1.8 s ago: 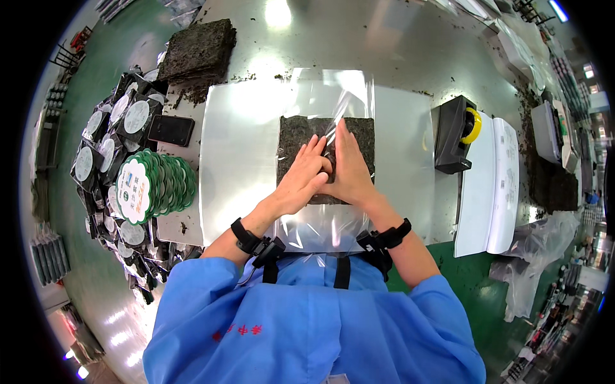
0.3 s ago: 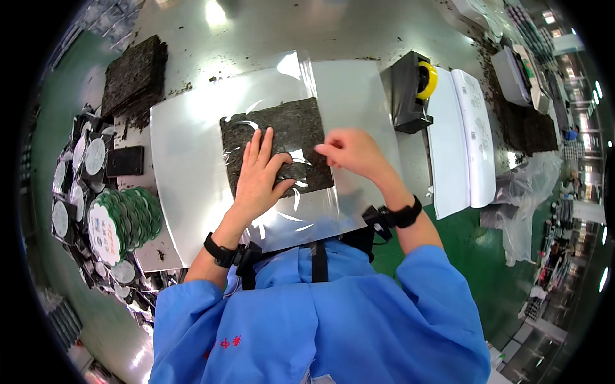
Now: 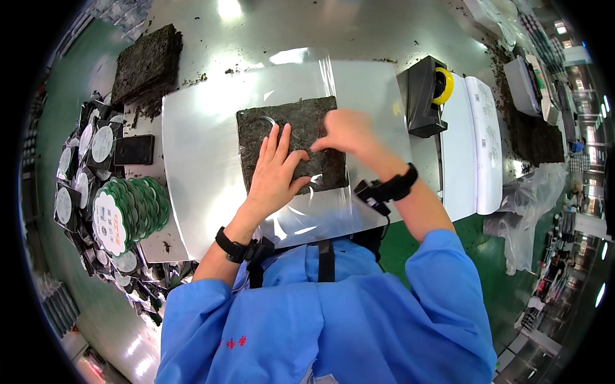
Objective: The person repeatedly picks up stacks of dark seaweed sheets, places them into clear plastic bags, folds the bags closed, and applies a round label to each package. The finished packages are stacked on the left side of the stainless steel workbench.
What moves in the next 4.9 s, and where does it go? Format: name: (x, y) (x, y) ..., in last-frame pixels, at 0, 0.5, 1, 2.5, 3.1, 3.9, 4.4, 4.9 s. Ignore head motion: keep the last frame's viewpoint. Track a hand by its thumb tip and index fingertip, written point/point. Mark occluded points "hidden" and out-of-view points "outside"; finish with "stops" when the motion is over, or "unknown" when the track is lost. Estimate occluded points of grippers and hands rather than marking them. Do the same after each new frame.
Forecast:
stack of dark seaweed sheets: (291, 147) (291, 151) (304, 154) (306, 186) (308, 196) (305, 177) (303, 157) (297, 152)
clear plastic wrapping film: (292, 147) (292, 150) (305, 158) (305, 182) (306, 188) (306, 182) (307, 162) (299, 159)
left hand: (305, 180)/(304, 157) (260, 128)/(235, 103) (261, 180)/(222, 155) (292, 229)/(302, 205) (280, 182)/(278, 173) (288, 187)/(313, 165) (272, 153)/(283, 131) (267, 152)/(281, 128)
right hand: (322, 145)/(341, 141) (322, 112)/(333, 89) (328, 169)/(361, 124) (347, 218)/(332, 183) (353, 172)/(350, 156) (319, 180)/(329, 140) (444, 116)/(442, 119) (425, 138)/(425, 135)

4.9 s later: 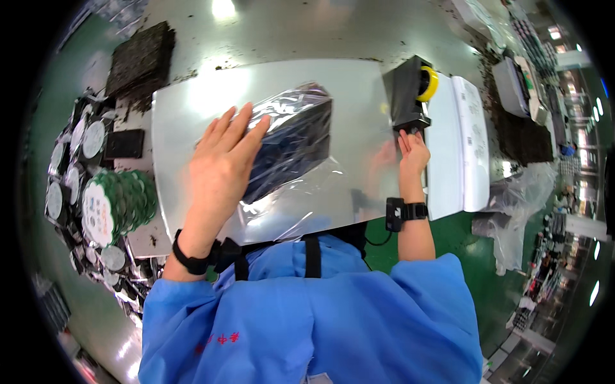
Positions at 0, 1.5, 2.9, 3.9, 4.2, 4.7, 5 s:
stack of dark seaweed sheets: (279, 142) (256, 128) (275, 150) (291, 180) (291, 172) (286, 156) (283, 153)
clear plastic wrapping film: (281, 149) (273, 122) (278, 154) (290, 166) (297, 171) (286, 156) (283, 153)
left hand: (251, 142)/(264, 119) (227, 158)/(202, 115) (262, 188)/(270, 171) (269, 163)/(271, 152) (266, 176)/(291, 152) (268, 170)/(299, 150) (264, 160)/(295, 138)
right hand: (409, 135)/(409, 132) (397, 140)/(369, 98) (309, 173)/(301, 147) (331, 148)/(330, 135) (332, 151)/(336, 150) (335, 160)/(329, 136) (299, 182)/(307, 135)

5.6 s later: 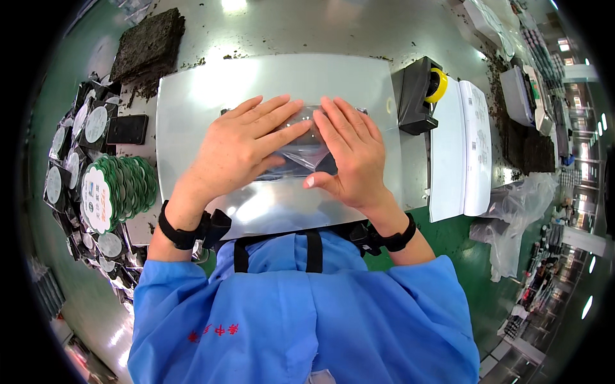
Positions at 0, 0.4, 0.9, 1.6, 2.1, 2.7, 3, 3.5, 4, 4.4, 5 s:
stack of dark seaweed sheets: (298, 146) (294, 147) (287, 122) (288, 116) (287, 113) (266, 144) (271, 168) (267, 169) (290, 164) stops
clear plastic wrapping film: (298, 146) (296, 147) (298, 121) (289, 117) (287, 114) (284, 142) (289, 164) (281, 164) (291, 162) stops
round white label: hidden hidden hidden hidden hidden hidden (479, 146) (483, 158) (385, 153) (292, 157) (293, 159)
left hand: (280, 154)/(306, 123) (280, 148)/(305, 119) (271, 123)/(280, 94) (271, 115)/(278, 88) (272, 125)/(277, 92) (258, 108)/(256, 91) (263, 124)/(264, 108) (224, 128)/(233, 123) (238, 129)/(240, 115) (242, 128)/(245, 117) (232, 141)/(222, 130)
right hand: (300, 178)/(323, 119) (309, 149)/(322, 119) (433, 115)/(430, 117) (418, 135)/(420, 131) (290, 123)/(295, 139) (455, 167)/(455, 164) (466, 157)/(469, 153) (495, 175)/(495, 173) (380, 190)/(389, 164) (319, 192)/(321, 161) (304, 164)/(313, 134)

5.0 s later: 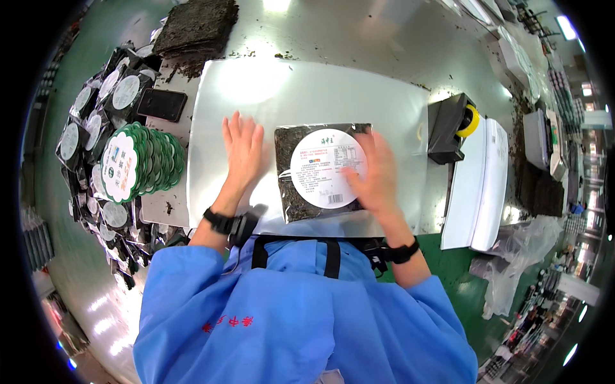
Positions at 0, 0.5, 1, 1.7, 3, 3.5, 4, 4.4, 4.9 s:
stack of dark seaweed sheets: (324, 171) (118, 71) (107, 99) (107, 99) hidden hidden hidden hidden hidden
clear plastic wrapping film: (324, 171) (102, 74) hidden hidden hidden hidden hidden hidden hidden
round white label: (329, 168) (101, 70) hidden hidden hidden hidden hidden hidden hidden
stack of dark seaweed sheets: (196, 28) (195, 30) (194, 33) (237, 18) (369, 142) (317, 145) stops
left hand: (269, 139)/(261, 125) (81, 152)/(89, 123) (127, 198)/(114, 184) (136, 200)/(134, 191) (313, 112)/(313, 102) (287, 145)/(269, 111) (288, 145)/(267, 107) (326, 154)/(326, 117) unknown
right hand: (339, 174)/(352, 148) (370, 38)/(371, 41) (219, 22)/(247, 26) (284, 11)/(287, 14) (398, 168)/(396, 159) (342, 161)/(357, 150) (338, 154)/(356, 134) (351, 154)/(365, 138) (398, 222)/(413, 219)

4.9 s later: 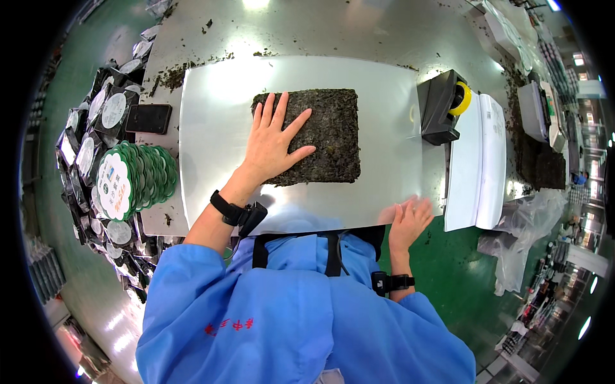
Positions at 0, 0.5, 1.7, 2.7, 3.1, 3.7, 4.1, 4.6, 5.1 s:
clear plastic wrapping film: (302, 144) (303, 144) (276, 139) (269, 145) (303, 143) stops
right hand: (398, 207)/(413, 202) (393, 193)/(399, 187) (288, 166)/(288, 122) (285, 164)/(285, 122) (288, 156)/(298, 108) (462, 132)/(460, 132) (448, 140)/(445, 140) (327, 139)/(337, 143) (352, 111)/(360, 97)

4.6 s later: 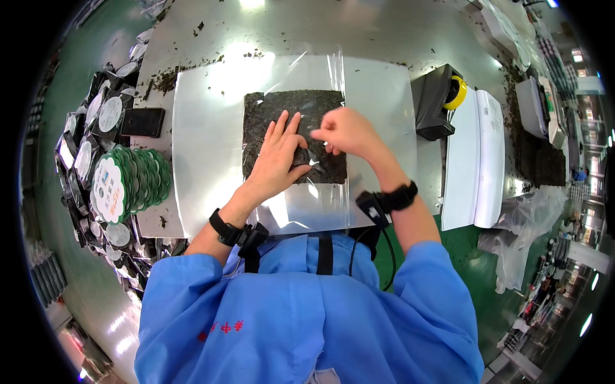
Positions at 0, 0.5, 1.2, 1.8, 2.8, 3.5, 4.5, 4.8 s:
stack of dark seaweed sheets: (294, 137) (296, 137) (298, 163) (309, 183) (305, 189) (313, 201) (304, 155) (299, 146)
clear plastic wrapping film: (296, 142) (296, 140) (297, 159) (310, 185) (308, 183) (315, 197) (305, 164) (302, 154)
left hand: (306, 167)/(302, 148) (283, 127)/(259, 91) (256, 184)/(256, 165) (280, 220)/(298, 211) (281, 213)/(266, 192) (282, 192)/(293, 179) (275, 158)/(290, 134) (275, 152)/(288, 125)
right hand: (319, 139)/(329, 142) (344, 109)/(353, 95) (326, 192)/(338, 173) (339, 160)/(336, 146) (336, 215)/(333, 194) (350, 191)/(351, 186) (392, 152)/(401, 137) (453, 120)/(450, 122)

